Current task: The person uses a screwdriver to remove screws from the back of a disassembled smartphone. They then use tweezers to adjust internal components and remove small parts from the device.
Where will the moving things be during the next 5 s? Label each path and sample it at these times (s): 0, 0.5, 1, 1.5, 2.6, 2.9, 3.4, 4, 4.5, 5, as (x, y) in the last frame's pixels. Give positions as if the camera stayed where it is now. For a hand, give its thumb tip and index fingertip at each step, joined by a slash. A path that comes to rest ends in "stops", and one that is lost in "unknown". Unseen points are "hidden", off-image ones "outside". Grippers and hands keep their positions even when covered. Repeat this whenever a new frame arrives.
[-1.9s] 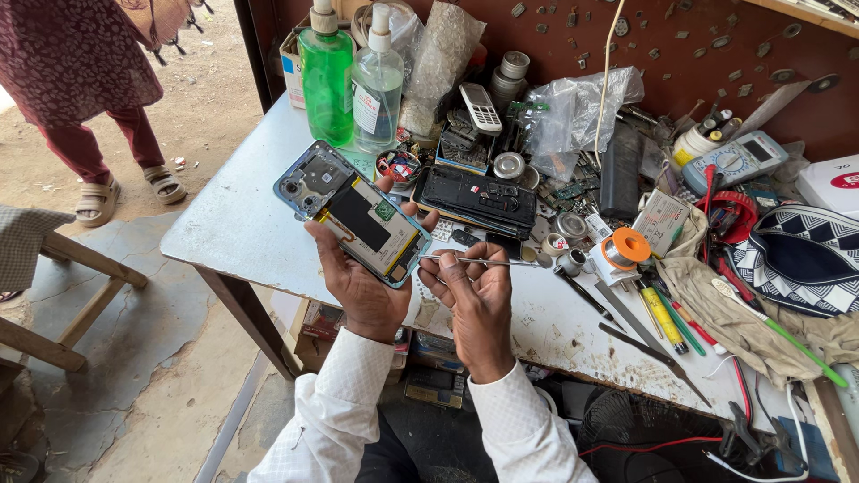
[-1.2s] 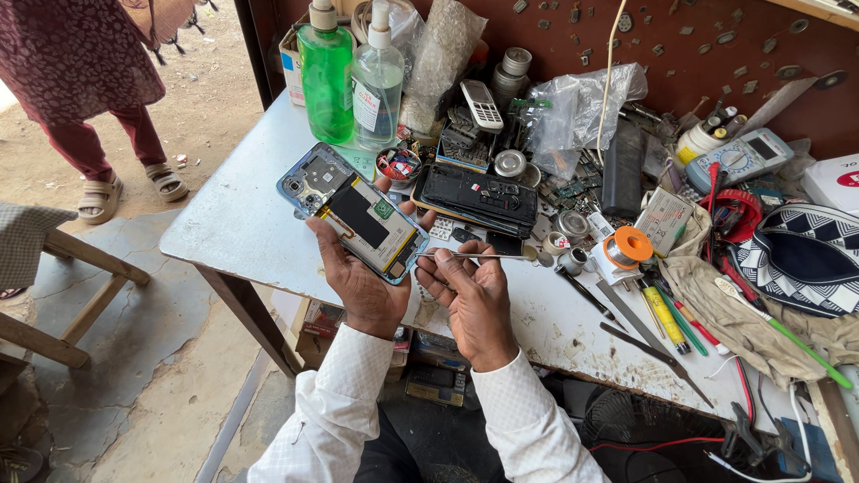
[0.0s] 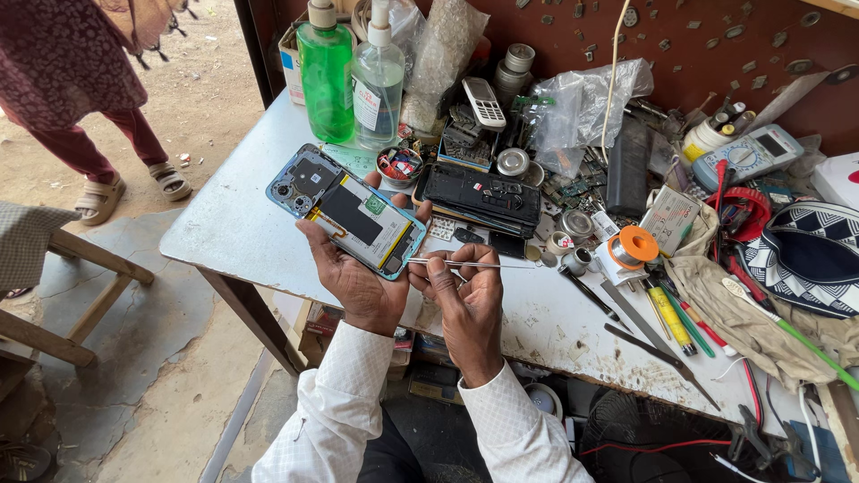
silver metal tweezers: (472, 264) (474, 266) (481, 271) (479, 265) (471, 228) (477, 255) (451, 277) stops
left hand: (295, 227)/(339, 177) (302, 225)/(353, 172) (304, 237)/(338, 179) (303, 232)/(344, 179) (287, 228)/(330, 176) (294, 226)/(344, 175) (303, 220)/(359, 172) (310, 215)/(361, 171) (310, 213)/(364, 171) (305, 219)/(353, 174)
right hand: (435, 261)/(452, 257) (433, 262)/(451, 257) (437, 265)/(456, 261) (445, 259)/(457, 254) (428, 234)/(444, 231) (455, 250)/(466, 248) (418, 277)/(433, 271) stops

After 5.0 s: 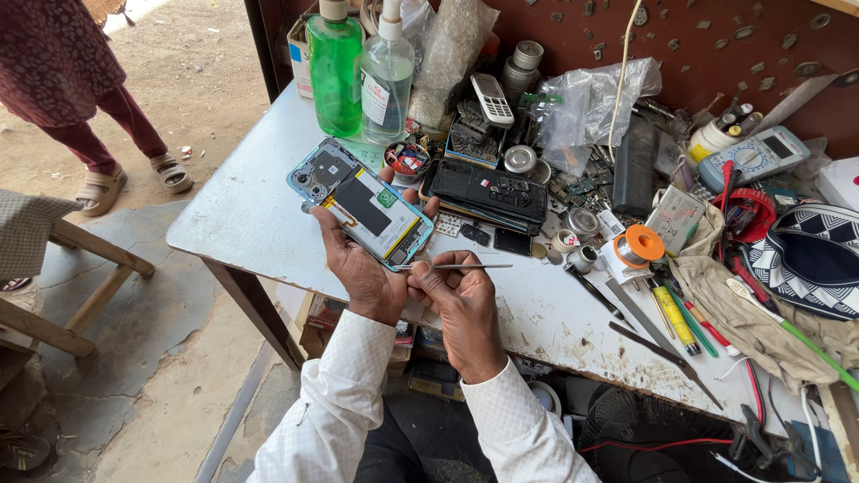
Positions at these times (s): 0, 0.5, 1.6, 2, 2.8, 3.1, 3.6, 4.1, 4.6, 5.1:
opened light blue smartphone: (360, 204) (356, 209) (424, 256) (480, 344) (492, 387) (494, 389) (488, 363) (487, 358) stops
silver metal tweezers: (458, 267) (463, 262) (552, 299) (559, 317) (559, 317) (559, 317) (559, 317) (559, 317) (559, 317) hidden
black precision screwdriver: (596, 294) (596, 294) (596, 294) (596, 294) (619, 291) (632, 318) (589, 310) (567, 302) (562, 301) (561, 294)
left hand: (311, 212)/(359, 169) (307, 220)/(352, 177) (374, 239)/(445, 220) (438, 309)/(510, 310) (453, 340)/(523, 336) (458, 339)/(529, 341) (455, 324)/(509, 316) (496, 366)/(501, 319) (496, 379)/(502, 317) (495, 376)/(497, 312)
right hand: (422, 266)/(433, 262) (434, 260)/(440, 255) (566, 321)/(569, 296) (612, 328)/(605, 311) (604, 293)/(603, 274) (600, 331)/(646, 295) (551, 319)/(614, 276) (534, 313)/(592, 267) (525, 309)/(578, 265) (534, 308)/(574, 261)

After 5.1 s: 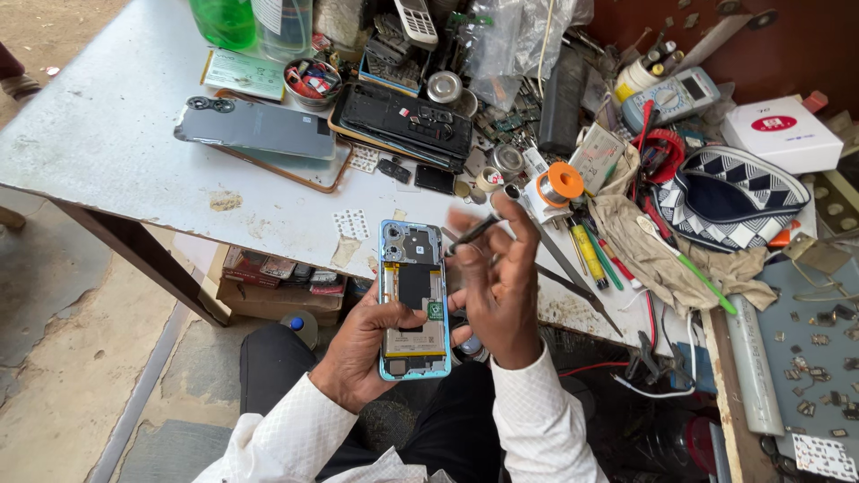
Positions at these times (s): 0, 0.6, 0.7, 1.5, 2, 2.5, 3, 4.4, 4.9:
opened light blue smartphone: (415, 299) (416, 300) (416, 299) (415, 299) (410, 295) (367, 313) (295, 320) (313, 133) (316, 132)
black precision screwdriver: (476, 231) (482, 226) (476, 224) (475, 232) (482, 217) (375, 168) (311, 151) (442, 246) (417, 216)
grey-blue phone back cover: (255, 129) (255, 129) (255, 129) (255, 129) (255, 129) (255, 129) (246, 117) (248, 167) (248, 167)
left hand: (419, 319)/(424, 255) (420, 319)/(426, 247) (417, 319)/(426, 246) (419, 318)/(424, 248) (415, 308)/(421, 247) (369, 331)/(383, 251) (296, 340)/(297, 250) (267, 179)/(328, 91) (262, 178)/(326, 90)
right hand: (458, 250)/(498, 201) (443, 232)/(480, 174) (455, 227)/(489, 172) (468, 227)/(490, 197) (466, 224)/(560, 171) (363, 179)/(360, 155) (318, 159)/(325, 148) (419, 246)/(426, 213) (388, 221)/(412, 154)

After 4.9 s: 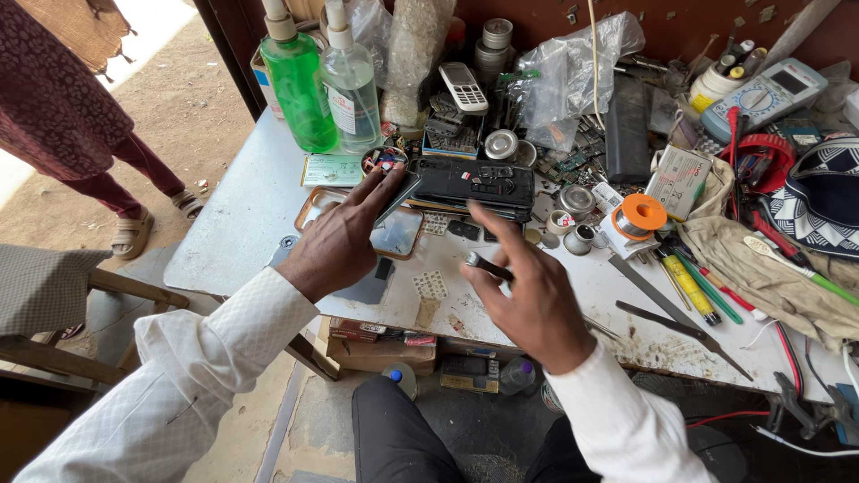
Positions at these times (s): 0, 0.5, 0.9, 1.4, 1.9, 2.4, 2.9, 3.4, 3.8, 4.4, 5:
opened light blue smartphone: (392, 203) (389, 213) (372, 191) (402, 317) (406, 318) (408, 320) (407, 320) (407, 319) (392, 306) (371, 273) (380, 212)
black precision screwdriver: (491, 268) (431, 247) (468, 212) (516, 260) (487, 245) (481, 246) (477, 244) (466, 243) (451, 212) (425, 182) (482, 174)
left hand: (352, 250)/(396, 166) (356, 252)/(390, 169) (360, 239)/(388, 154) (403, 338)/(430, 273) (407, 339)/(425, 277) (409, 336)/(426, 279) (410, 338)/(430, 281) (410, 338)/(429, 277) (392, 324)/(408, 266) (375, 293)/(390, 235) (334, 268)/(393, 181)
right hand: (464, 275)/(478, 211) (442, 244)/(406, 171) (461, 221)/(469, 170) (498, 270)/(529, 232) (467, 257)/(505, 214) (456, 261)/(490, 217) (460, 255)/(484, 217) (461, 230)/(477, 200) (440, 207)/(451, 176) (408, 195)/(433, 140) (481, 173)/(528, 130)

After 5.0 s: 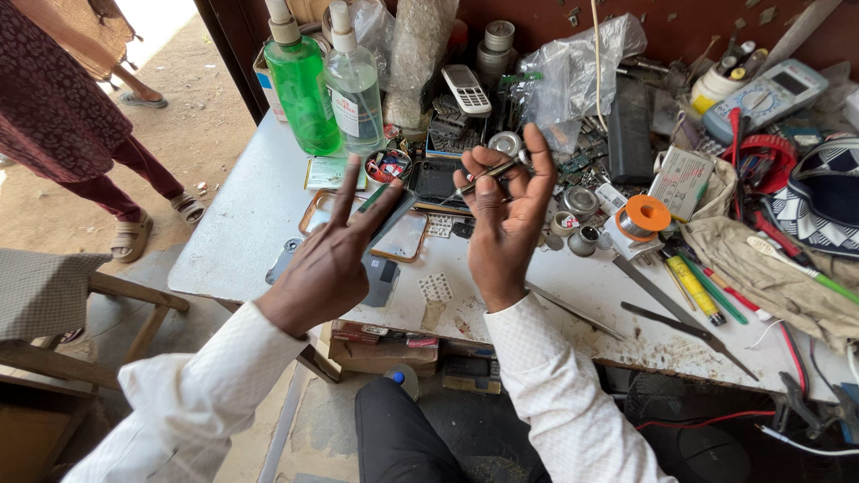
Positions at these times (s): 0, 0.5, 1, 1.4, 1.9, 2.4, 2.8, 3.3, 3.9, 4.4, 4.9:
opened light blue smartphone: (384, 215) (369, 206) (411, 320) (414, 322) (416, 321) (418, 319) (419, 317) (420, 317) (419, 316) (393, 291) (354, 229)
black precision screwdriver: (486, 176) (500, 185) (499, 238) (493, 235) (489, 233) (480, 236) (485, 231) (481, 225) (482, 228) (476, 194) (465, 187)
left hand: (337, 270)/(396, 183) (354, 259)/(395, 160) (411, 346)/(429, 273) (412, 348)/(429, 273) (416, 348)/(432, 274) (419, 344)/(429, 266) (419, 343)/(430, 266) (423, 341)/(431, 265) (423, 336)/(431, 264) (401, 312)/(415, 238) (345, 273)/(380, 170)
right hand: (485, 175)/(531, 132) (499, 184)/(540, 144) (487, 247)/(521, 206) (480, 244)/(508, 206) (472, 245)/(501, 205) (469, 244)/(491, 208) (488, 237)/(500, 197) (472, 239)/(485, 202) (481, 221)/(492, 187) (473, 201)/(520, 149) (472, 183)/(515, 140)

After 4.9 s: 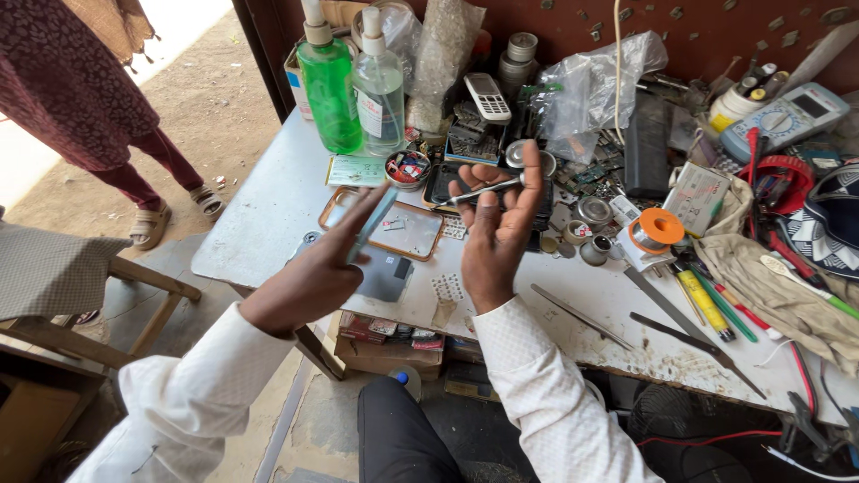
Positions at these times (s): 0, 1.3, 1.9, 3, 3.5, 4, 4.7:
opened light blue smartphone: (370, 225) (426, 318) (430, 317) (455, 307) (460, 302) (456, 306) (464, 304)
black precision screwdriver: (481, 192) (521, 237) (501, 233) (504, 220) (517, 209) stops
left hand: (358, 269)/(400, 170) (423, 347)/(434, 258) (428, 340)/(439, 261) (453, 326)/(471, 264) (470, 313)/(481, 253) (455, 327)/(463, 265) (460, 316)/(471, 267)
right hand: (487, 188)/(532, 148) (519, 246)/(568, 207) (493, 242)/(526, 207) (490, 232)/(520, 196) (495, 207)/(527, 180) stops

